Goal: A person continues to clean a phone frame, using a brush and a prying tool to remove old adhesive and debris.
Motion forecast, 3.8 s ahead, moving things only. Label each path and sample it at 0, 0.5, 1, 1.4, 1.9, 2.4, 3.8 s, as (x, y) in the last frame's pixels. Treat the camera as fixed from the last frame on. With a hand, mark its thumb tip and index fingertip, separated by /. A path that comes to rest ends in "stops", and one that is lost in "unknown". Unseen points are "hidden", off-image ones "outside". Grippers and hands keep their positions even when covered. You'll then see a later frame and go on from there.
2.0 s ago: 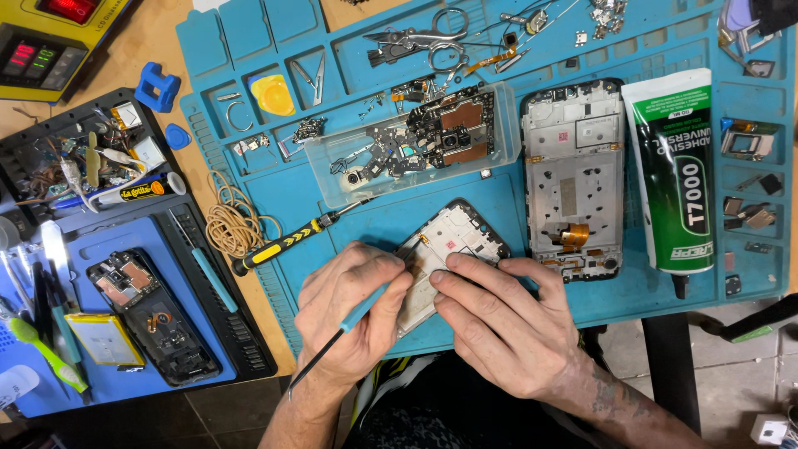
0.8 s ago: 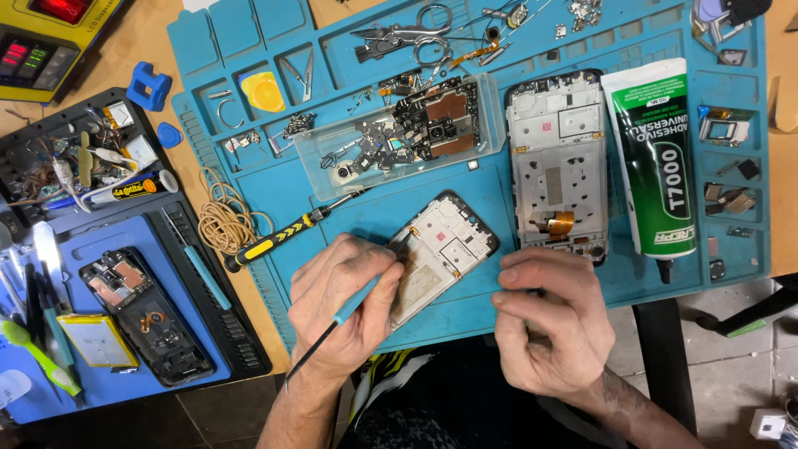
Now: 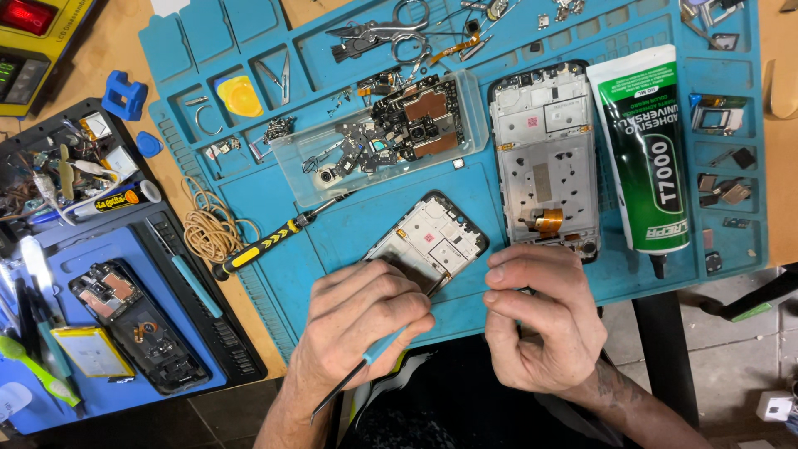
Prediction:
blue double-ended prying tool: (383, 345) (385, 349) (360, 355) (238, 352) (249, 361) (301, 283) (327, 263)
left hand: (433, 317)/(425, 304) (436, 312)/(425, 306) (412, 329)/(408, 311) (286, 335)/(290, 320) (264, 382)/(267, 352) (278, 367)/(273, 332) (301, 318)/(298, 313)
right hand: (497, 290)/(492, 296) (498, 288)/(490, 297) (500, 286)/(491, 296) (493, 294)/(493, 297) (485, 309)/(484, 302) (473, 328)/(478, 335) (557, 143)/(547, 126)

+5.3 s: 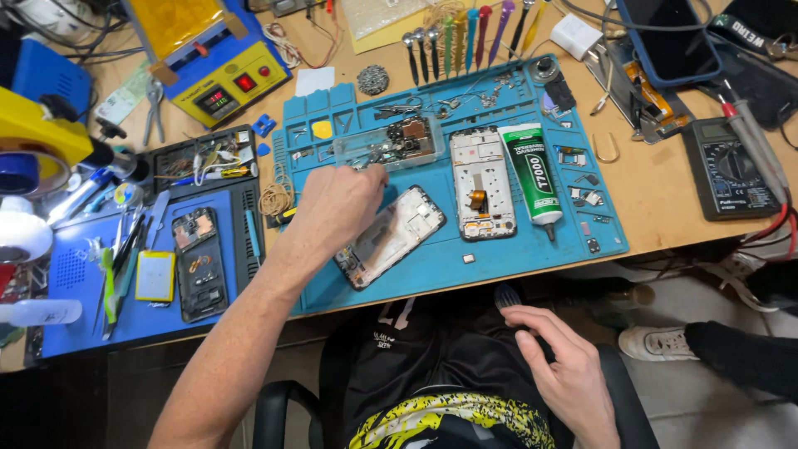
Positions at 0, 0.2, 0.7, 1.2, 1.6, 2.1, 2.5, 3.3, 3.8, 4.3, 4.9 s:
left hand: (371, 183)/(368, 187) (361, 195)/(369, 192) (325, 209)/(330, 201) (292, 278)/(295, 271) (359, 272)/(347, 253) (358, 270)/(342, 249) (312, 265)/(314, 266) (150, 291)/(163, 295) (167, 280)/(164, 283) (251, 239)/(250, 243) (310, 294)/(308, 305)
right hand: (521, 331)/(506, 323) (515, 340)/(497, 327) (517, 305)/(507, 303) (453, 294)/(460, 297) (474, 290)/(479, 292) (476, 285)/(480, 285) (495, 283)/(493, 287) (593, 241)/(590, 238) (526, 274)/(530, 268) (517, 272)/(522, 269) (415, 287)/(425, 333)

